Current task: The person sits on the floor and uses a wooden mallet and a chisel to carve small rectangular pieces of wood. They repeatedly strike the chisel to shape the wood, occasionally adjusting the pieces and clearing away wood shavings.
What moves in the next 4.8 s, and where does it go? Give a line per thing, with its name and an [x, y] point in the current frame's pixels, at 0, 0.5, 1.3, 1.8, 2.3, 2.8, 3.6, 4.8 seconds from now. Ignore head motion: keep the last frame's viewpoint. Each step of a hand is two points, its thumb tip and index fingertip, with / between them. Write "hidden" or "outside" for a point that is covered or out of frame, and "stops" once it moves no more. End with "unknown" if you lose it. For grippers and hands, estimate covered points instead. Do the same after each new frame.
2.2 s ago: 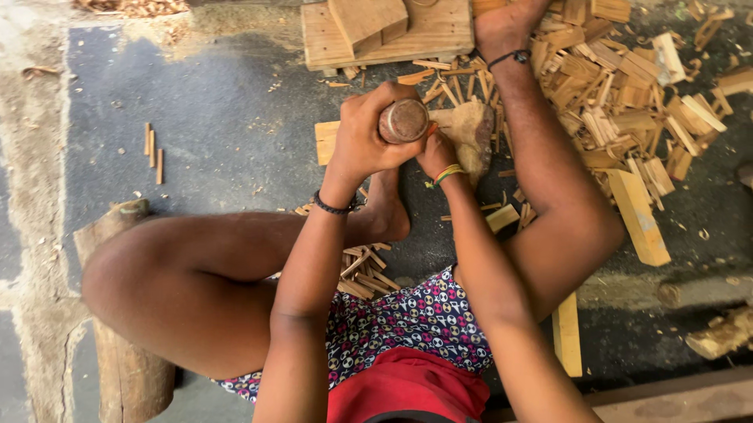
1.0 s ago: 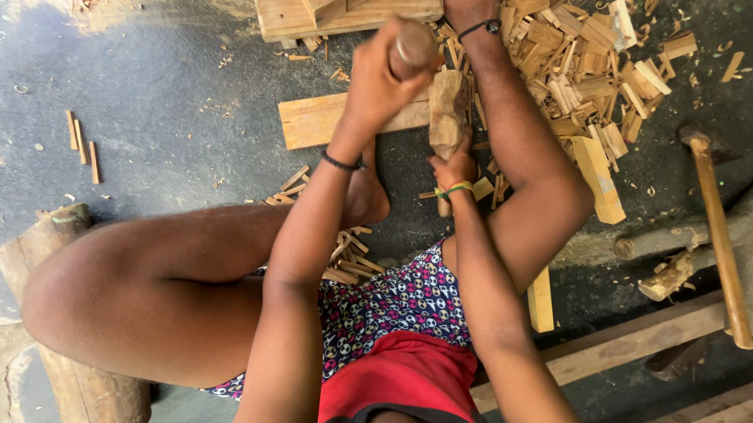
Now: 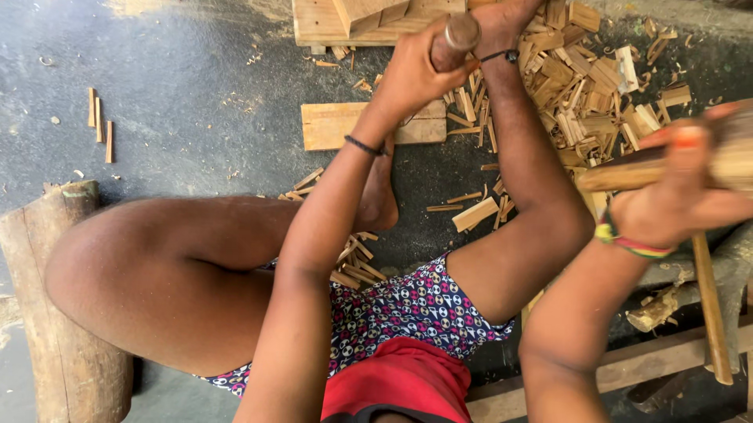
wooden-handled chisel: [453, 45] [464, 97] [444, 79] hidden hidden hidden [409, 98] [429, 79]
wooden mallet: [694, 162] [708, 160] [511, 106] [529, 134] [557, 153] [626, 226] [631, 134] [617, 122]
left hand: [475, 66]/[466, 31] [479, 117]/[473, 87] [463, 102]/[458, 58] [464, 117]/[459, 90] [458, 109]/[451, 47] [447, 114]/[443, 77] [436, 119]/[421, 103] [455, 100]/[439, 75]
right hand: [688, 137]/[731, 128] [749, 171]/outside [530, 141]/[614, 73] [524, 133]/[591, 58] [518, 154]/[559, 65] [489, 155]/[531, 74] [512, 131]/[592, 77] [541, 147]/[618, 112]

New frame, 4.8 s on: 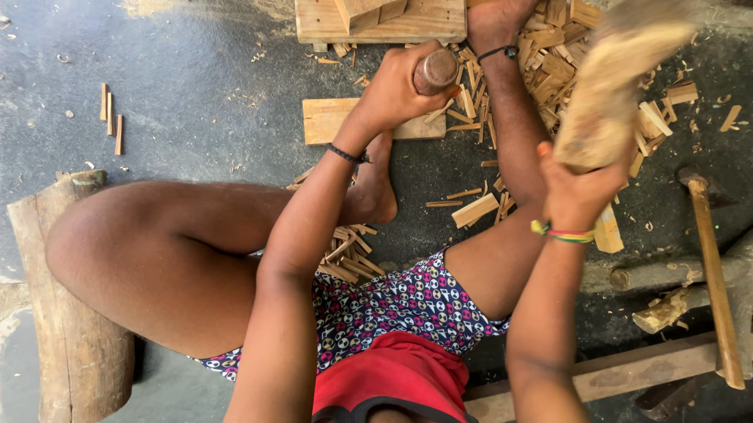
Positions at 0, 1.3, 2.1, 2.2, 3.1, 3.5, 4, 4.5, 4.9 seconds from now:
wooden-handled chisel: [433, 74] hidden [358, 67] [372, 78] [391, 92] [411, 100] [409, 85] [413, 81] [421, 45]
wooden mallet: [606, 94] [483, 82] [468, 174] [476, 173] [476, 173] [476, 173] [463, 170] [459, 168] [448, 169]
left hand: [458, 94]/[443, 70] [433, 111]/[431, 82] [410, 73]/[391, 59] [420, 83]/[404, 68] [424, 93]/[405, 75] [429, 98]/[419, 78] [437, 92]/[422, 77] [442, 96]/[426, 79] [448, 65]/[433, 37]
right hand: [544, 142]/[620, 106] [498, 128]/[549, 54] [444, 158]/[457, 125] [423, 128]/[433, 106] [379, 117]/[387, 113] [390, 117]/[400, 101] [472, 164]/[485, 139] [458, 201]/[479, 154] [470, 204]/[478, 154]

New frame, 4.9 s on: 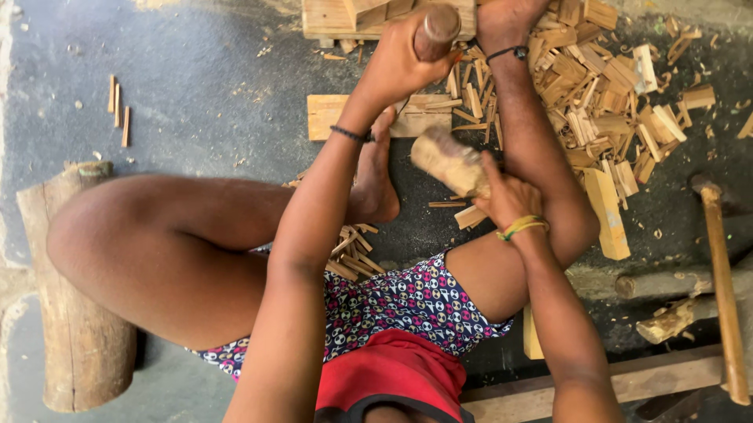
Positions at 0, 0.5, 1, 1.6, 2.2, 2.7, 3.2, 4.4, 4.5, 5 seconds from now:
wooden-handled chisel: [433, 38] [429, 57] [422, 84] [424, 78] [467, 62] [424, 50] [296, 44] [349, 65] [349, 65] [352, 72]
wooden mallet: [456, 166] [646, 71] [438, 67] [591, 112] [501, 222] [451, 239] [427, 207] stops
thin wooden stick: hidden hidden hidden hidden [432, 147] [432, 147] [432, 147] [447, 132] [450, 131] [410, 152]
left hand: [460, 58]/[445, 29] [450, 77]/[436, 55] [447, 92]/[446, 39] [443, 98]/[435, 73] [500, 82]/[482, 46] [471, 67]/[446, 54] [345, 33]/[328, 43] [383, 65]/[361, 48] [383, 66]/[362, 50] [381, 71]/[360, 64]
right hand: [478, 202]/[489, 151] [571, 119]/[678, 64] [529, 119]/[569, 7] [555, 164]/[647, 94] [496, 252]/[532, 205] [458, 257]/[464, 221] [449, 175]/[450, 161] [455, 158]/[465, 157] [459, 155]/[466, 155] [424, 167]/[423, 159]

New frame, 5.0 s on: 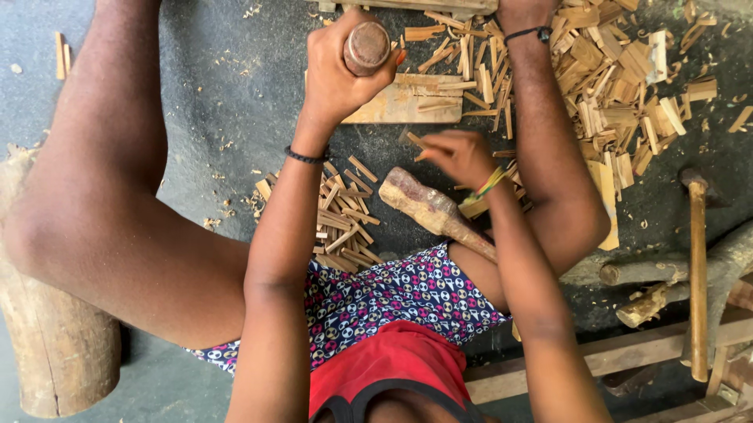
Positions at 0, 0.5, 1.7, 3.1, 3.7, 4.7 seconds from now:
wooden-handled chisel: [366, 49] [373, 47] [353, 36] [349, 40] [348, 53] [422, 85]
left hand: [401, 52]/[377, 41] [407, 52]/[384, 24] [388, 37]/[359, 27] [386, 42]/[357, 33] [380, 54]/[357, 43] [429, 113]/[431, 79]
right hand: [422, 153]/[421, 143] [432, 155]/[432, 123] [416, 151]/[423, 143] [566, 94]/[563, 86] [440, 120]/[442, 109] [421, 137]/[433, 127]

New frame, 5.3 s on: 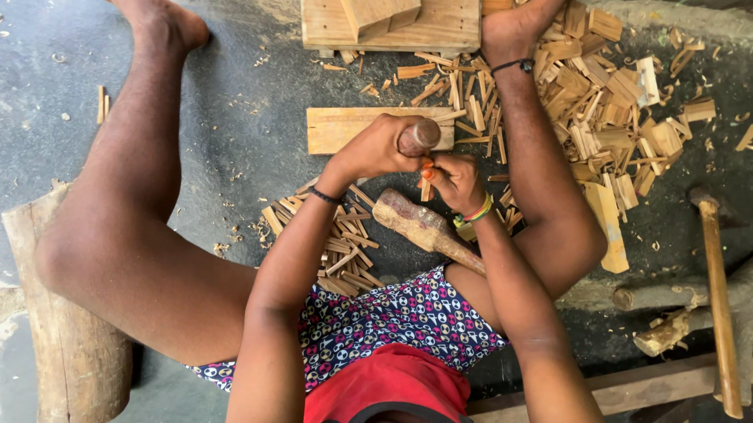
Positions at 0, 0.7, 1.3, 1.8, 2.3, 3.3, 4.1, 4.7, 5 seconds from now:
wooden-handled chisel: [419, 139] [415, 143] [416, 140] [366, 96] [353, 87] [330, 84] [347, 88] [333, 85] [320, 87]
narrow wooden strip: [426, 184] [505, 148] hidden hidden hidden hidden hidden hidden hidden
left hand: [423, 164]/[427, 139] [429, 171]/[426, 159] [421, 160]/[428, 129] [393, 110]/[373, 89] [385, 100]/[361, 81] [367, 91]/[350, 83] [378, 100]/[361, 94] [369, 92]/[353, 87] [357, 90]/[342, 87]
right hand: [425, 170]/[424, 173] [533, 123]/[506, 135] [424, 152]/[418, 160] [381, 243]/[386, 235] [375, 231]/[382, 218] [459, 134]/[458, 120] [462, 133]/[471, 112] [467, 126]/[471, 128] [446, 106]/[458, 104]

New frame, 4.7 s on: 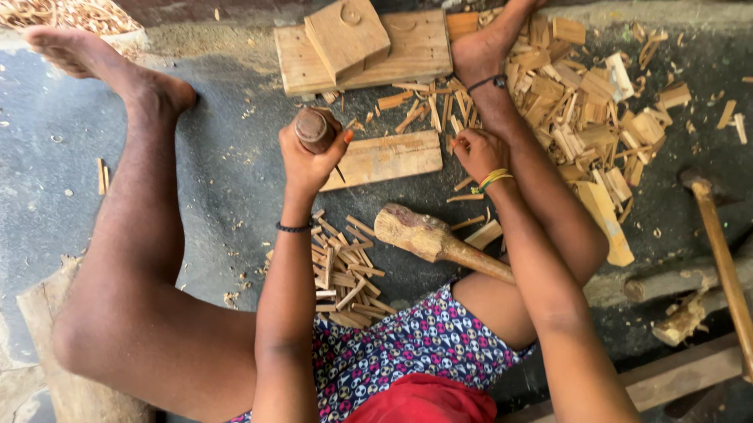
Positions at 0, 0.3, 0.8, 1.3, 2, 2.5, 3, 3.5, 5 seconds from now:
wooden-handled chisel: [315, 132] [304, 135] [309, 132] [305, 132] [315, 122] [321, 120] [313, 127] [313, 128] [360, 182]
small rectangular wood block: hidden hidden hidden hidden hidden hidden hidden [521, 86] [576, 98]
left hand: [350, 132]/[334, 130] [339, 132]/[324, 132] [341, 130]/[328, 127] [340, 130]/[326, 124] [343, 122]/[329, 113] [354, 124]/[338, 115] [348, 129]/[333, 120] [347, 129]/[333, 122] [420, 192]/[398, 165]
right hand: [454, 143]/[459, 144] [431, 127]/[443, 123] [420, 186]/[419, 183] [479, 168]/[484, 157] [549, 60]/[552, 56] [529, 86]/[520, 67] [510, 78]/[523, 55] [510, 99]/[534, 81] [576, 109]/[571, 104]

